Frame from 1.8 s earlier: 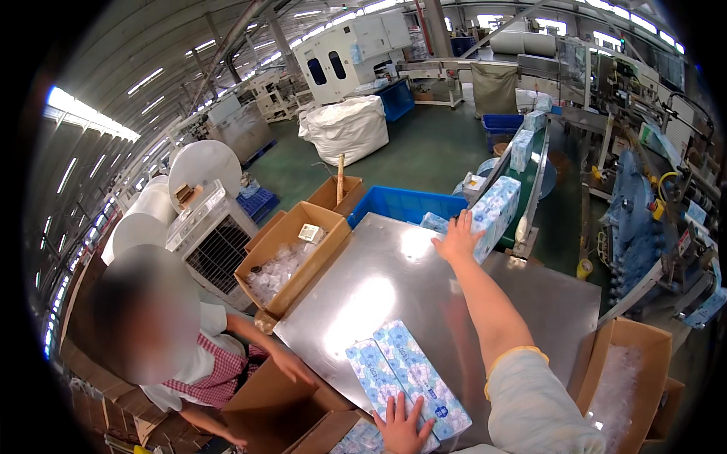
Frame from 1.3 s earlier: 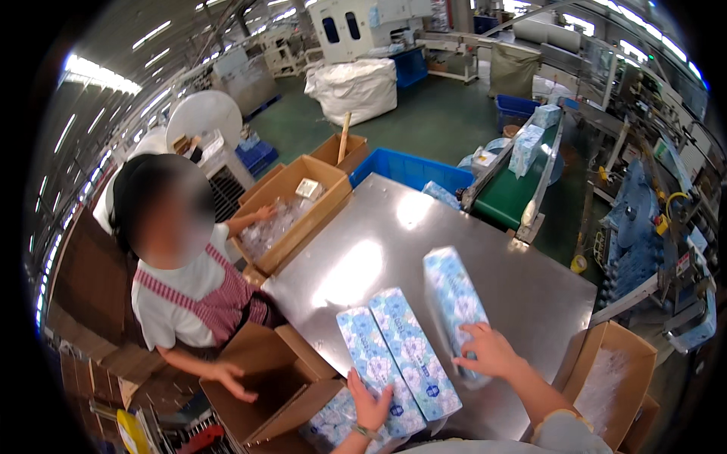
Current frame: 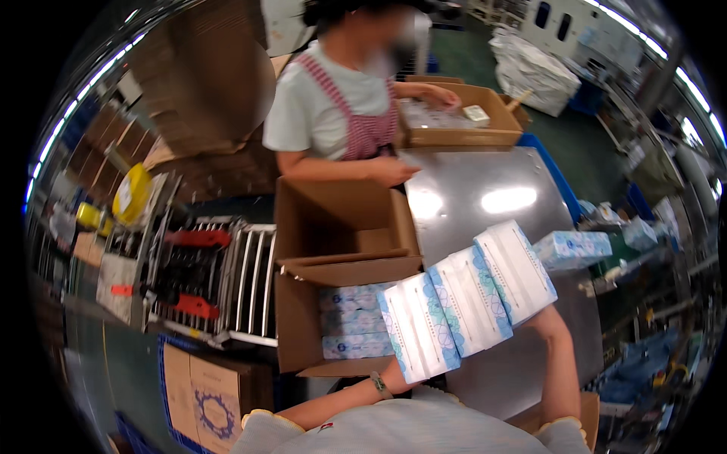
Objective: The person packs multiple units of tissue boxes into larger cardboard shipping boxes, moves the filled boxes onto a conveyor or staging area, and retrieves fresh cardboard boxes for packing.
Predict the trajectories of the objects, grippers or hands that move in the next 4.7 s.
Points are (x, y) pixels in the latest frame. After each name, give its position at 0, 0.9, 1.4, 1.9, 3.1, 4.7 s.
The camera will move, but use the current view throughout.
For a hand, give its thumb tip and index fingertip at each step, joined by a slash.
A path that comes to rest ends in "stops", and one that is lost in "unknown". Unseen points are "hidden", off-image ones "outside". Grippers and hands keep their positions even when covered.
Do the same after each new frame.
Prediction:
blue floral tissue pack: (418, 327) (301, 379) (319, 370) (329, 368) (339, 359) (339, 359)
blue floral tissue pack: (469, 301) (295, 355) (330, 349) (323, 338) (337, 330) (250, 320)
blue floral tissue pack: (517, 270) (263, 337) (292, 326) (286, 312) (328, 295) (251, 292)
printed cardboard shipping box: (344, 318) (344, 318) (344, 318) (344, 318) (344, 318) (235, 319)
left hand: (433, 372)/(438, 352) (269, 381)/(247, 360) (296, 347)/(263, 317) (301, 354)/(287, 353) (331, 323)/(319, 297) (220, 384)/(234, 345)
right hand: (513, 321)/(519, 280) (280, 328)/(285, 308) (334, 314)/(354, 295) (341, 297)/(347, 286) (359, 314)/(378, 293) (268, 332)/(281, 308)

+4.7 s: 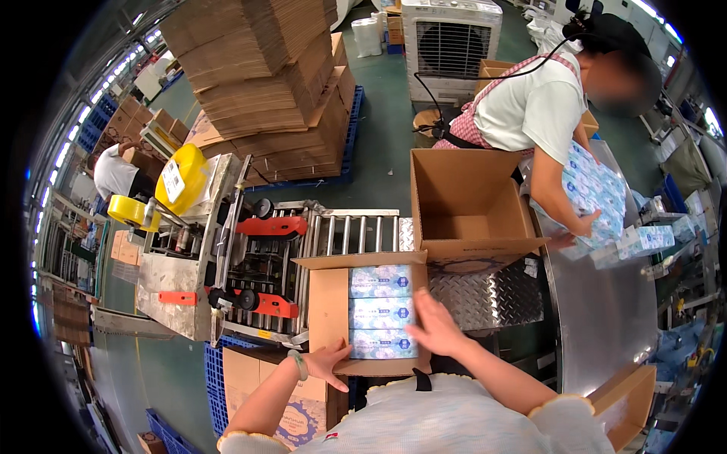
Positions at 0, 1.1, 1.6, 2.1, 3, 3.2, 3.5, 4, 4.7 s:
printed cardboard shipping box: (369, 314) (380, 296) (323, 253) (311, 235) (121, 262) stops
printed cardboard shipping box: (276, 397) (276, 397) (276, 397) (276, 397) (269, 423) (250, 443) outside (436, 361) (490, 330)
left hand: (346, 392)/(350, 342) (373, 310)/(358, 284) (300, 258)/(279, 245) (324, 366)/(309, 356) (315, 411)/(309, 407) outside outside (304, 343)/(285, 341) (421, 337)/(365, 309)
right hand: (408, 324)/(417, 296) (423, 291)/(434, 287) (347, 237)/(360, 229) (303, 226)/(312, 215) (455, 322)/(455, 319) (451, 325)/(449, 320) (450, 380)/(427, 353) (538, 352)/(535, 345) (561, 307)/(555, 290)

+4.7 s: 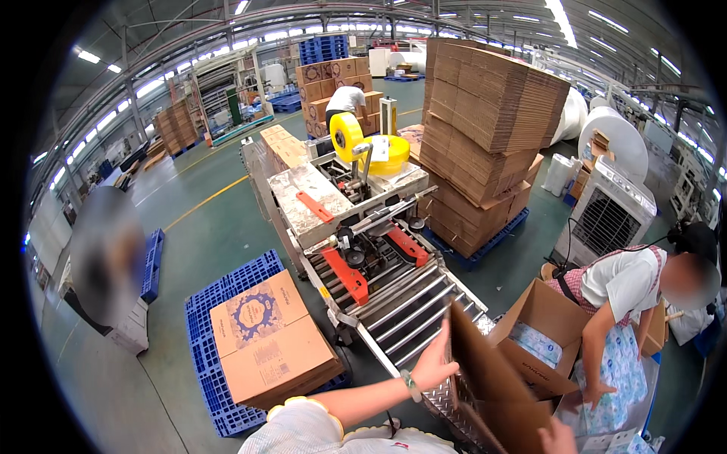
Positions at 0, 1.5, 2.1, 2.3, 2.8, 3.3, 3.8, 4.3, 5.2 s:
printed cardboard shipping box: (500, 392) (446, 374) (500, 418) (486, 415) (460, 400) (491, 409) stops
blue floral tissue pack: hidden (617, 446) (617, 446) (617, 446) (623, 440) (604, 422) (617, 417) (548, 401) (457, 428)
blue floral tissue pack: hidden hidden hidden hidden hidden hidden hidden (653, 413) (495, 416)
left hand: (456, 363)/(447, 314) (419, 336)/(420, 330) (488, 368)/(491, 373) (480, 392)/(483, 363) (441, 357)/(448, 337) (585, 424)/(610, 414) (599, 411)/(615, 412) (506, 412)/(525, 389) (431, 424)/(433, 415)
right hand: (545, 429)/(550, 416) (518, 408)/(520, 414) (471, 404)/(474, 396) (530, 427)/(548, 412) (601, 436)/(618, 412) (619, 439)/(642, 427) outside/(640, 441) (632, 432)/(645, 433) (470, 419)/(472, 394)

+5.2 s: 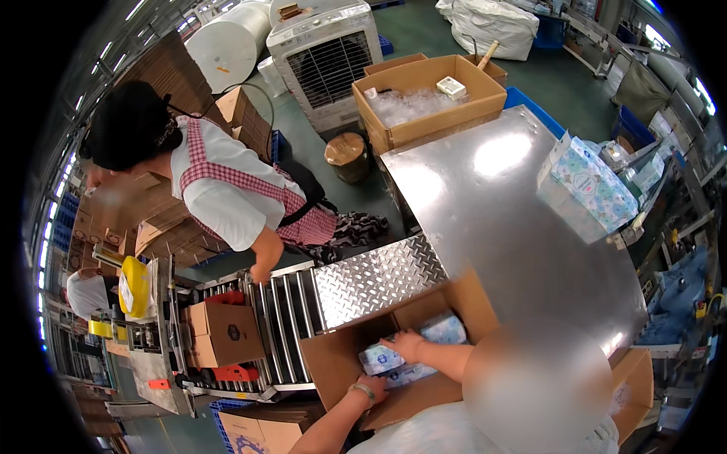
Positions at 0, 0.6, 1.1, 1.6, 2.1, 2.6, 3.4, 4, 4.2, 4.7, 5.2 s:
blue floral tissue pack: (413, 344) (431, 346) (431, 346) (431, 346) (431, 346) hidden hidden hidden hidden hidden hidden
blue floral tissue pack: (591, 185) (601, 182) (565, 206) (537, 286) (436, 318) (433, 344) (429, 371) stops
blue floral tissue pack: (645, 176) (645, 176) (645, 176) (625, 222) (584, 308) (369, 397) (407, 325) stops
small clear plastic bag: hidden hidden hidden hidden hidden hidden hidden (570, 432) (579, 439) (444, 348) hidden
left hand: (388, 395)/(382, 383) (408, 346)/(407, 335) (479, 297)/(485, 286) (518, 298)/(546, 275) (412, 373)/(393, 339) (427, 385)/(426, 355) (421, 352)/(415, 322) (381, 346)/(380, 335) (391, 340)/(393, 330) (436, 356)/(435, 343) (413, 335)/(414, 326)
right hand: (407, 356)/(381, 341) (576, 194)/(590, 177) (566, 220)/(574, 184) (591, 221)/(598, 219) (561, 311)/(577, 271) (408, 376)/(367, 389) (617, 358)/(626, 354) (563, 431)/(560, 434) (582, 436)/(578, 436) (454, 351)/(456, 346) (576, 258)/(572, 232)

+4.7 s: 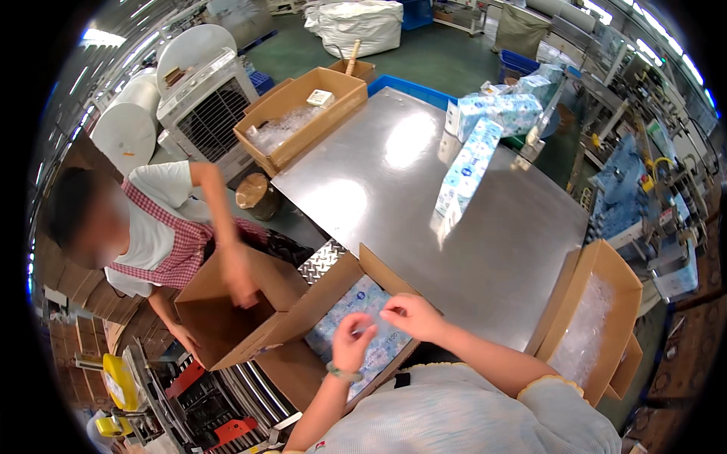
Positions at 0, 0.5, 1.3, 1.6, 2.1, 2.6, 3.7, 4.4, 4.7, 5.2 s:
printed cardboard shipping box: (335, 335) (335, 335) (335, 335) (335, 335) (335, 335) (335, 335) (295, 393) (238, 423) (234, 435) (212, 431)
blue floral tissue pack: (468, 170) (478, 164) (438, 221) (423, 207) (350, 335) (342, 354) (247, 406) (247, 406) (247, 406) hidden
blue floral tissue pack: (496, 113) (496, 113) (464, 145) (514, 235) (430, 261) (321, 319) (290, 356) hidden hidden hidden
left hand: (374, 329)/(367, 318) (347, 320)/(344, 311) (415, 247)/(431, 217) (379, 265)/(365, 224) (354, 361)/(337, 335) (358, 362)/(336, 343) (273, 419)/(267, 417) (273, 406)/(239, 385) (256, 400)/(233, 392) (267, 400)/(245, 389)
right hand: (383, 316)/(385, 313) (470, 191)/(454, 171) (483, 188)/(490, 156) (494, 241)/(506, 203) (462, 242)/(448, 236) (343, 325)/(318, 311) (363, 354)/(355, 344) (302, 396)/(284, 373) (311, 393)/(294, 361) (294, 364)/(305, 353)

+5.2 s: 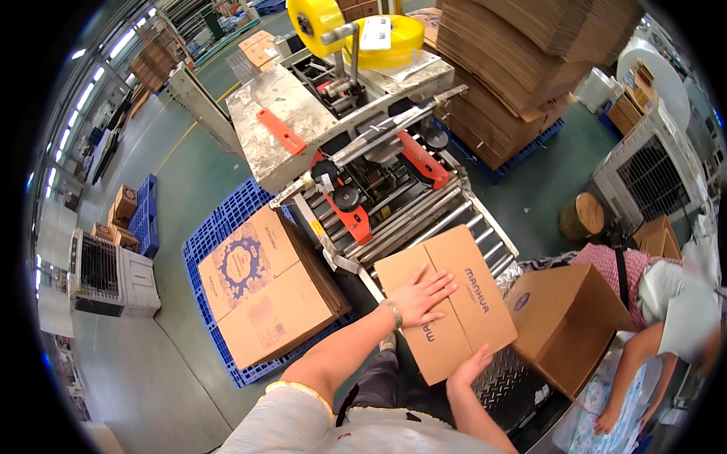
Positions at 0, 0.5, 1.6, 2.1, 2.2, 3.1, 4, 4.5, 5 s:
printed cardboard shipping box: (445, 302) (386, 176) (213, 72) stops
printed cardboard shipping box: (264, 286) (264, 286) (252, 279) (196, 306) (178, 341) (489, 442) (549, 443) outside (532, 441)
left hand: (443, 315)/(455, 284) (427, 212)/(423, 184) (327, 326)/(327, 313) (162, 373)/(157, 373) (134, 429)/(136, 425) (498, 374)/(449, 324) (560, 353)/(577, 329) (530, 357)/(516, 351) (442, 429)/(484, 411)
right hand: (487, 346)/(488, 345) (466, 243)/(483, 246) (425, 388)/(426, 383) (459, 370)/(460, 363) (453, 385)/(453, 377) outside/(515, 441) (512, 450)/(528, 441) outside (505, 452)/(514, 432)

